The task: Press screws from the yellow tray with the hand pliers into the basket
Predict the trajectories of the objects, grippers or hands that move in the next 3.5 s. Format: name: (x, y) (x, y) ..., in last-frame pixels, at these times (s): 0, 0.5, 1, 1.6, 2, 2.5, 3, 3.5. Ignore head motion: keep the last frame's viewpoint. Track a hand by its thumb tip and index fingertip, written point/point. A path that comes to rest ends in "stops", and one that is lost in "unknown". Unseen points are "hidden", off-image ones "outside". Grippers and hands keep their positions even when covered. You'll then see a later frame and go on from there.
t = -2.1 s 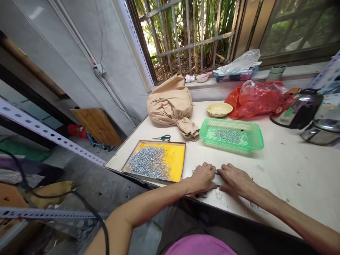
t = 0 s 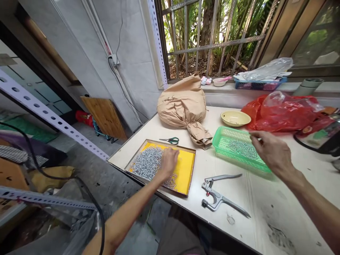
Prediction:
small silver screw: hidden hidden (193, 173) (212, 195) (214, 197) (214, 199) stops
left hand: (178, 153)/(179, 155) (169, 151)/(170, 154) (193, 170)/(192, 171) (216, 196)/(212, 200) (217, 198)/(212, 200) (220, 204)/(211, 201) (224, 206)/(212, 204) (214, 200)/(209, 207)
right hand: (252, 138)/(250, 135) (245, 205)/(237, 198) (238, 204)/(231, 199) (245, 204)/(235, 199) (247, 204)/(237, 200) (242, 204)/(237, 197) (236, 205)/(230, 172) (236, 203)/(236, 185)

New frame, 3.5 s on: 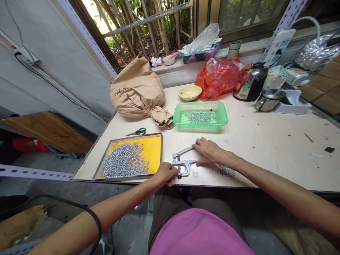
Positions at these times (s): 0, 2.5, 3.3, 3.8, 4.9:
silver hand press pliers: (186, 160) (189, 167) (192, 155) (184, 161) (184, 160)
left hand: (180, 170)/(177, 178) (196, 163)/(192, 156) (193, 161)/(194, 155) (205, 174)/(206, 165) (141, 148)/(142, 152)
right hand: (197, 164)/(195, 151) (192, 156)/(185, 151) (199, 161)/(199, 152) (189, 151)/(189, 153) (193, 154)/(190, 152)

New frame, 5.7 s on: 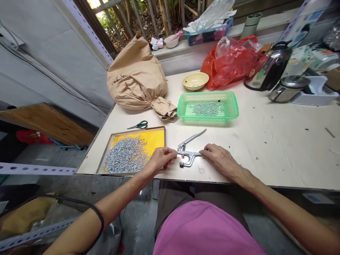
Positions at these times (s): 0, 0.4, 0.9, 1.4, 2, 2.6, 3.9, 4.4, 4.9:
small silver screw: (177, 153) (183, 160) (184, 160) (184, 161) (184, 161) hidden (181, 159) (182, 137) (185, 108)
left hand: (178, 153)/(176, 156) (187, 158)/(182, 163) (187, 159)/(183, 163) (189, 161)/(183, 165) (190, 160)/(183, 166) (197, 155)/(199, 142) (210, 166)/(210, 156) (208, 191)/(206, 185) (141, 146)/(143, 148)
right hand: (205, 155)/(201, 156) (206, 153)/(202, 153) (206, 153)/(202, 154) (203, 156)/(198, 142) (200, 156)/(198, 141) (201, 156)/(198, 143) (201, 133)/(201, 136) (179, 158)/(178, 161) (188, 111)/(188, 109)

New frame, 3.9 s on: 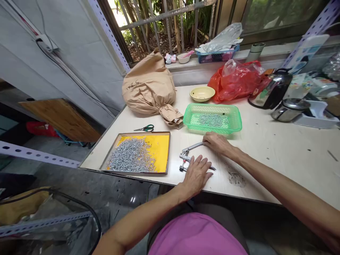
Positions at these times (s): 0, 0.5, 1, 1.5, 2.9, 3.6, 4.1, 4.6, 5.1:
silver hand press pliers: (192, 157) (190, 160) (190, 162) (190, 162) (197, 157) (196, 158) (195, 158) (201, 159) (202, 159)
small silver screw: (183, 164) (187, 142) (192, 115) hidden hidden hidden hidden hidden hidden
left hand: (212, 174)/(212, 165) (208, 198)/(206, 192) (146, 147)/(147, 149) (147, 149)/(147, 150) (191, 167)/(186, 169) (190, 168)/(185, 170) (190, 166)/(186, 173) (204, 167)/(202, 154) (203, 163)/(200, 161)
right hand: (205, 142)/(204, 144) (181, 163)/(180, 166) (195, 118)/(195, 116) (201, 151)/(199, 146) (212, 163)/(207, 164) (206, 166)/(201, 143) (205, 163)/(206, 153) (208, 165)/(205, 153) (206, 161)/(207, 162)

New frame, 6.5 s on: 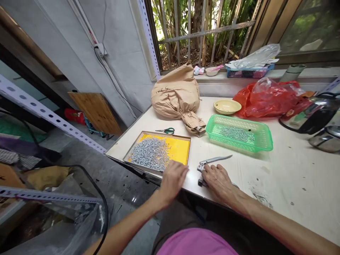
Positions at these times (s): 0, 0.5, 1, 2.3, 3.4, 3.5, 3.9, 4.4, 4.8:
silver hand press pliers: (209, 169) (209, 169) (209, 169) (225, 170) (223, 171) (222, 170) (230, 170) (231, 170) (217, 171)
left hand: (187, 170)/(189, 169) (166, 147)/(166, 150) (165, 147)/(166, 149) (216, 176)/(209, 179) (211, 178)/(206, 183) (212, 176)/(207, 178) (226, 178)/(228, 164) (228, 172)/(225, 171) (231, 189)/(235, 181)
right hand: (208, 174)/(204, 176) (214, 177)/(214, 182) (215, 180)/(216, 185) (237, 178)/(236, 180) (229, 179)/(229, 166) (229, 178)/(230, 167) (232, 182)/(230, 166) (231, 172)/(234, 172) (234, 171)/(232, 170)

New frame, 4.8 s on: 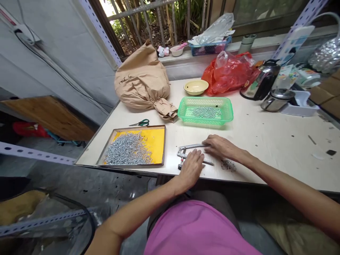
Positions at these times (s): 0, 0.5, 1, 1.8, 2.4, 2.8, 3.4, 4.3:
silver hand press pliers: (190, 153) (188, 157) (186, 161) (191, 155) stops
small silver screw: hidden hidden hidden hidden (177, 156) (181, 161) (182, 163) (182, 165)
left hand: (203, 165)/(206, 157) (207, 186)/(208, 182) (140, 146)/(143, 146) (143, 141)/(144, 145) (176, 157)/(175, 158) (182, 160)/(180, 162) (187, 162)/(181, 166) (182, 164)/(181, 167)
right hand: (205, 149)/(204, 148) (184, 163)/(184, 166) (180, 134)/(179, 136) (197, 158)/(196, 160) (197, 160)/(195, 161) (197, 160)/(195, 160) (198, 158)/(196, 159) (197, 163)/(193, 142)

